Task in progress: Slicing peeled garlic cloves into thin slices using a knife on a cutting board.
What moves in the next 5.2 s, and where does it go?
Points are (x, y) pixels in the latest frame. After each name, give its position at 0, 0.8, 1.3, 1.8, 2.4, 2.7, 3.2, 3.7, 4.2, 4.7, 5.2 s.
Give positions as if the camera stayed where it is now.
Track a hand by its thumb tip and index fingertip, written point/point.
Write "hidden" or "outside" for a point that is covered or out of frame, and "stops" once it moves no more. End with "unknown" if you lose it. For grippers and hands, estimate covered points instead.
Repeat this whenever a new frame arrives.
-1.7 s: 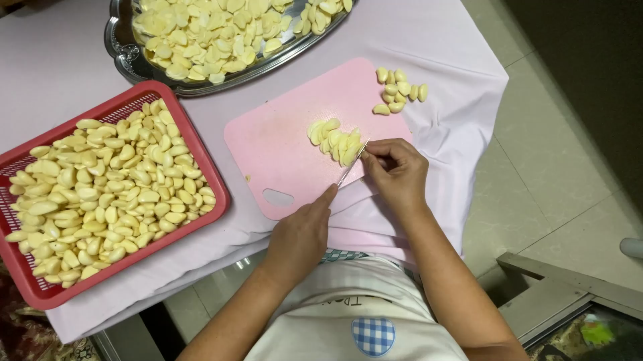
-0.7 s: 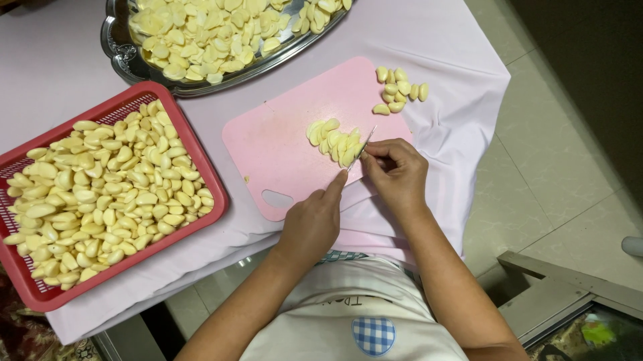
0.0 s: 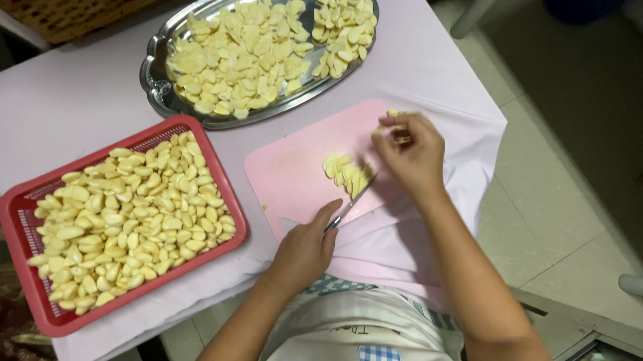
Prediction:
small paring knife: (351, 204) (353, 206) (350, 199) (351, 202) (355, 199) (359, 197) (363, 198) (363, 196) (364, 191) (361, 198) (360, 200)
peeled garlic clove: (392, 121) (389, 139) (388, 151) (377, 186) (369, 186) stops
right hand: (376, 133)/(383, 121) (390, 118)/(394, 113) (383, 165)/(387, 144) (378, 194)/(378, 187) (372, 192)/(375, 186) stops

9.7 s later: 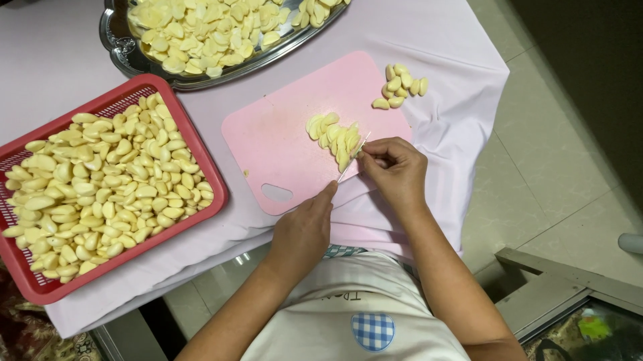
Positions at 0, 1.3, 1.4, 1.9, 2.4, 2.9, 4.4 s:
small paring knife: (351, 162) (349, 165) (349, 164) (355, 156) (338, 173) (341, 174) (329, 175)
peeled garlic clove: (359, 152) (360, 151) (360, 151) (360, 153) (359, 150) (359, 152) (382, 152)
left hand: (326, 210)/(330, 185) (325, 210)/(330, 187) (325, 210)/(330, 187) (332, 198)/(337, 174) (308, 216)/(315, 193) (317, 217)/(322, 193) (300, 204)/(313, 185)
right hand: (362, 156)/(365, 148) (364, 157)/(365, 148) (364, 156)/(366, 148) (365, 156)/(365, 147) (364, 155)/(366, 147) (363, 155)/(365, 147) (374, 154)/(381, 143)

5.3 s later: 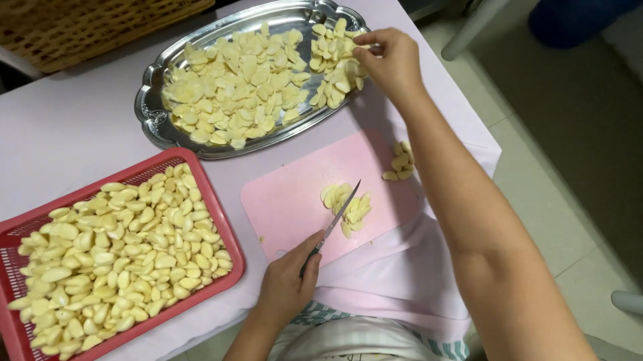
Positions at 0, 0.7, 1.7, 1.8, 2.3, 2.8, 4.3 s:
small paring knife: (336, 221) (338, 212) (360, 227) (361, 225) (365, 224) (368, 217) (362, 229)
peeled garlic clove: hidden (398, 158) (372, 213) stops
left hand: (315, 259)/(321, 235) (318, 249)/(325, 226) (341, 266)/(344, 242) (340, 269)/(343, 243) (341, 268)/(346, 246) (347, 261)/(350, 238) (338, 272)/(342, 249)
right hand: (354, 49)/(355, 41) (399, 166)/(397, 143) (373, 218)/(378, 208) stops

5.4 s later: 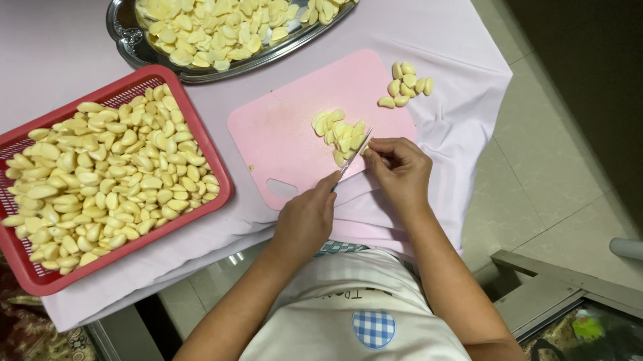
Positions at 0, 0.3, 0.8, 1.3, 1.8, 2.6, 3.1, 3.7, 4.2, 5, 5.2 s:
small paring knife: (351, 160) (355, 159) (357, 157) (361, 151) (353, 162) (352, 166) (359, 156) (353, 162) (348, 172) (348, 170) (359, 173)
peeled garlic clove: (365, 148) (366, 147) (365, 148) (365, 148) (365, 148) (366, 148) (365, 147) (364, 151) (385, 95) hidden hidden
left hand: (331, 196)/(335, 173) (329, 205)/(335, 180) (332, 202)/(337, 180) (337, 194)/(343, 172) (331, 199)/(336, 178) (327, 207)/(332, 184) (334, 199)/(340, 177) (330, 199)/(336, 176) (327, 197)/(332, 175) (326, 203)/(331, 179) (336, 208)/(339, 181)
right hand: (368, 152)/(372, 145) (370, 152)/(373, 145) (368, 152)/(372, 146) (367, 151)/(372, 146) (366, 152)/(371, 146) (369, 152)/(373, 145) (368, 151)/(373, 144) (361, 154)/(369, 146) (379, 98)/(388, 84) (395, 52)/(395, 50) (405, 70)/(393, 68)

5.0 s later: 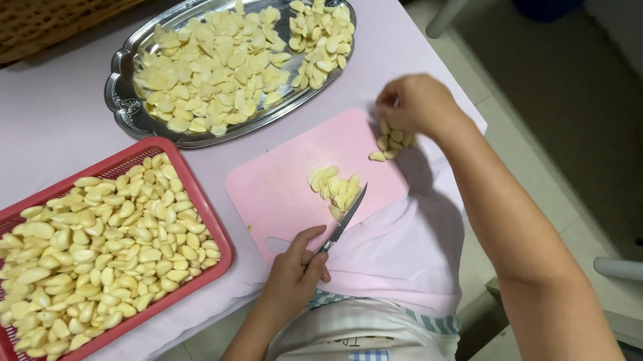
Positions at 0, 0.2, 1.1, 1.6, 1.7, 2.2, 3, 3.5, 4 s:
small paring knife: (344, 222) (355, 225) (348, 214) (348, 213) (349, 213) (353, 210) stops
peeled garlic clove: (385, 125) (384, 126) (370, 204) (362, 200) stops
left hand: (324, 257)/(327, 231) (335, 262)/(336, 233) (330, 250)/(331, 228) (329, 255)/(330, 234) (329, 256)/(331, 233) (330, 258)/(333, 232) (334, 252)/(337, 229) (336, 249)/(338, 224) (333, 255)/(337, 229)
right hand: (379, 108)/(379, 106) (390, 124)/(379, 122) (367, 211)/(367, 195) (361, 201)/(367, 191) stops

